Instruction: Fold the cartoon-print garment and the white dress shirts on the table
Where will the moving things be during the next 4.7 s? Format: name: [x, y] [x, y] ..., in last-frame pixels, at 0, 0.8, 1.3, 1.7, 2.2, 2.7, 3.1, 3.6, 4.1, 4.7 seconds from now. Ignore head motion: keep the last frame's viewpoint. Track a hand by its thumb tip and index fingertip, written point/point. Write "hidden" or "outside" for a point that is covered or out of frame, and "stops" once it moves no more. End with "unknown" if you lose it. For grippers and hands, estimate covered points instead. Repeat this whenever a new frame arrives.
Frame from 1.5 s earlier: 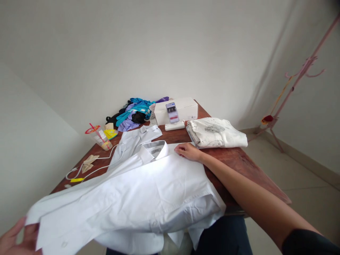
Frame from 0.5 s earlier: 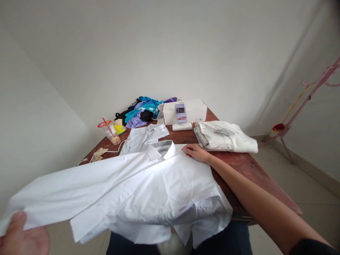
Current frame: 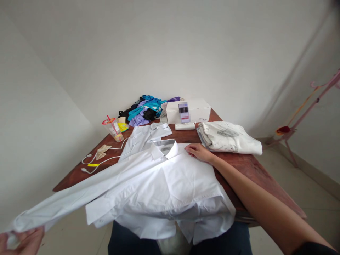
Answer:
right hand: [186, 149]/[186, 153] [186, 150]/[186, 153] [186, 150]/[186, 153] [186, 151]/[185, 153] [186, 150]/[186, 153] [186, 151]/[185, 152] [186, 150]/[185, 152] [186, 152]/[185, 151] [186, 153]/[185, 150] [178, 173]/[172, 159]

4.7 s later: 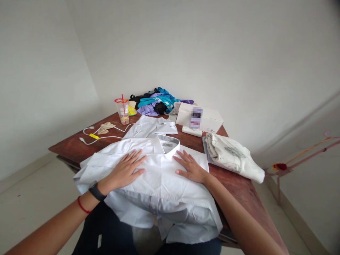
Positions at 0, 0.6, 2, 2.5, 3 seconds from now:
left hand: [144, 170]/[147, 156] [94, 194]/[95, 193] outside unknown

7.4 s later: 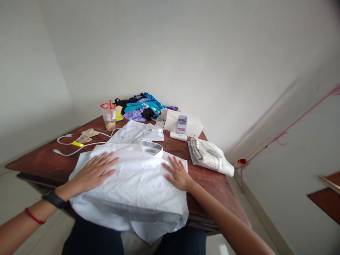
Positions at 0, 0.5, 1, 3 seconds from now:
white long-sleeved dress shirt: [134, 184] [131, 186] [128, 188] [138, 178]

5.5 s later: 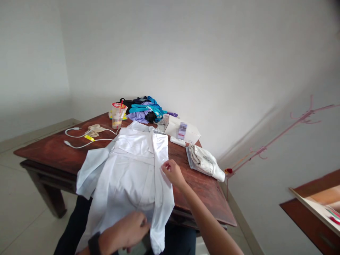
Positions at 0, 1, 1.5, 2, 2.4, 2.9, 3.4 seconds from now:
white long-sleeved dress shirt: [133, 181] [137, 178] [138, 181] [136, 178] [140, 174] [141, 165] [142, 160]
left hand: [152, 216]/[145, 227] [170, 195]/[168, 194] [150, 199]/[151, 200] [144, 215]/[147, 220] [156, 159]/[156, 154] [158, 140]/[160, 137] [156, 139]/[159, 138]
right hand: [162, 167]/[162, 167] [151, 221]/[152, 226] [158, 209]/[156, 217] [146, 182]/[147, 167] [145, 182]/[145, 167] [145, 181]/[143, 166] [147, 179]/[143, 165]

